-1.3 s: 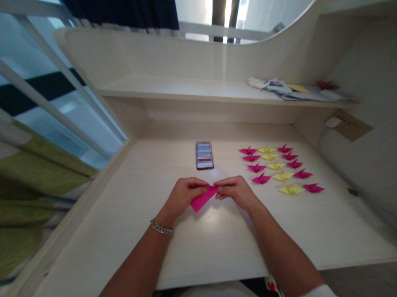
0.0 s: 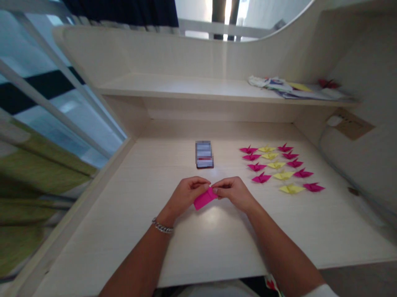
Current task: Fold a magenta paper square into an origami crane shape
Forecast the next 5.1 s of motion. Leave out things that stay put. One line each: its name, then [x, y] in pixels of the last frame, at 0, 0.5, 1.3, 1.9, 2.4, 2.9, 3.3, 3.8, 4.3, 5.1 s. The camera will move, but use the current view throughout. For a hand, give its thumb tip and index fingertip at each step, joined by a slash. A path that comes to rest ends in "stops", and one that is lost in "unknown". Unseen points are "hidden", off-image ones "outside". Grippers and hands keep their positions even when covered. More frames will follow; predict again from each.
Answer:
right hand: [214, 192]/[211, 189] [213, 192]/[211, 189] [214, 184]/[219, 176] [214, 183]/[219, 176] [214, 184]/[218, 177] [216, 181]/[220, 176] [214, 182]/[213, 182] [213, 183]/[212, 185] [212, 185]/[213, 185] [216, 180]/[215, 185]

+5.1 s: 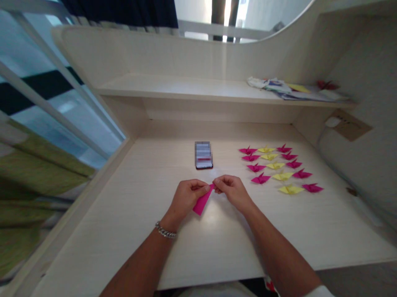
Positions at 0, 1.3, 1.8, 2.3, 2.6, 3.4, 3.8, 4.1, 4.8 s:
magenta origami paper: [202, 201] [205, 199] [204, 199] [206, 197] [206, 196] [204, 191] [206, 194] [207, 199] [198, 192]
left hand: [212, 187]/[211, 189] [212, 190]/[213, 188] [210, 187]/[211, 190] [210, 186]/[210, 188] [209, 186]/[208, 188] [202, 181]/[202, 183] [207, 184]/[207, 187] [207, 191]/[210, 191] [198, 184]/[197, 187]
right hand: [215, 181]/[214, 185] [211, 186]/[211, 187] [211, 187]/[211, 188] [211, 184]/[212, 186] [211, 184]/[212, 186] [214, 181]/[213, 185] [213, 183]/[212, 187] [213, 192]/[210, 193] [226, 188]/[224, 190]

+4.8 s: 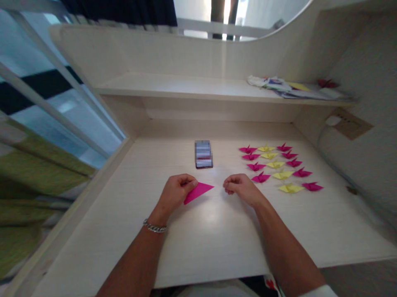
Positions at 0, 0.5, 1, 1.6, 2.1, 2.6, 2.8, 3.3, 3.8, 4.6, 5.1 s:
magenta origami paper: [198, 191] [206, 199] [202, 191] [214, 201] [213, 197] [207, 191] [209, 196] [212, 183] [210, 189] [206, 194] [209, 197]
left hand: [198, 183]/[197, 186] [207, 191]/[209, 193] [202, 182]/[202, 186] [204, 195]/[208, 198] [200, 192]/[202, 195] [206, 185]/[205, 190] [208, 188]/[207, 192] [207, 185]/[207, 181] [207, 186]/[208, 185] [205, 187]/[205, 184] [208, 191]/[209, 188]
right hand: [226, 187]/[224, 189] [215, 195]/[212, 197] [216, 184]/[216, 186] [220, 185]/[221, 187] [222, 183]/[224, 185] [223, 178]/[221, 182] [218, 185]/[217, 185] [213, 189]/[211, 186] [216, 182]/[217, 184] [219, 189]/[214, 183] [213, 191]/[210, 188]

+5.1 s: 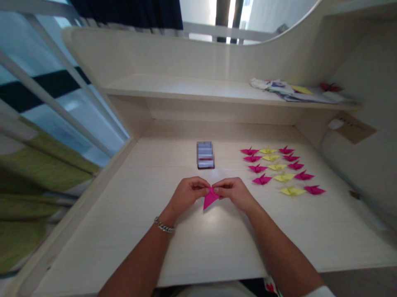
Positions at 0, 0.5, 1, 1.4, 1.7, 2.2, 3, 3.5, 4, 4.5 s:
right hand: [214, 191]/[212, 188] [213, 190]/[211, 186] [212, 190]/[212, 187] [214, 188]/[217, 181] [214, 186]/[219, 181] [214, 187]/[218, 183] [217, 184]/[219, 180] [214, 187]/[216, 183] [219, 180]/[218, 177] [213, 185]/[213, 188]

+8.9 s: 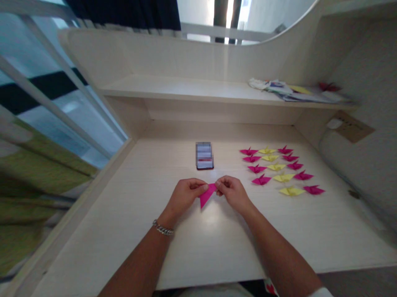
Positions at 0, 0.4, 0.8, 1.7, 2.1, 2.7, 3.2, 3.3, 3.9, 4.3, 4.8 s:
magenta origami paper: [207, 195] [207, 196] [205, 197] [208, 196] [207, 196] [200, 188] [206, 201] [207, 202] [217, 192] [211, 189] [211, 188]
left hand: [209, 187]/[209, 187] [209, 189]/[208, 190] [208, 188]/[208, 191] [208, 187]/[209, 191] [206, 187]/[207, 191] [199, 180]/[198, 183] [208, 191]/[211, 193] [208, 192]/[211, 194] [206, 187]/[207, 188] [214, 191]/[212, 178] [216, 195]/[216, 183]
right hand: [215, 183]/[216, 188] [211, 188]/[213, 192] [211, 189]/[212, 193] [212, 189]/[212, 192] [216, 194]/[213, 196] [220, 182]/[218, 184] [213, 188]/[213, 191] [214, 189]/[214, 192] [225, 180]/[226, 184] [219, 179]/[219, 185] [216, 180]/[217, 182]

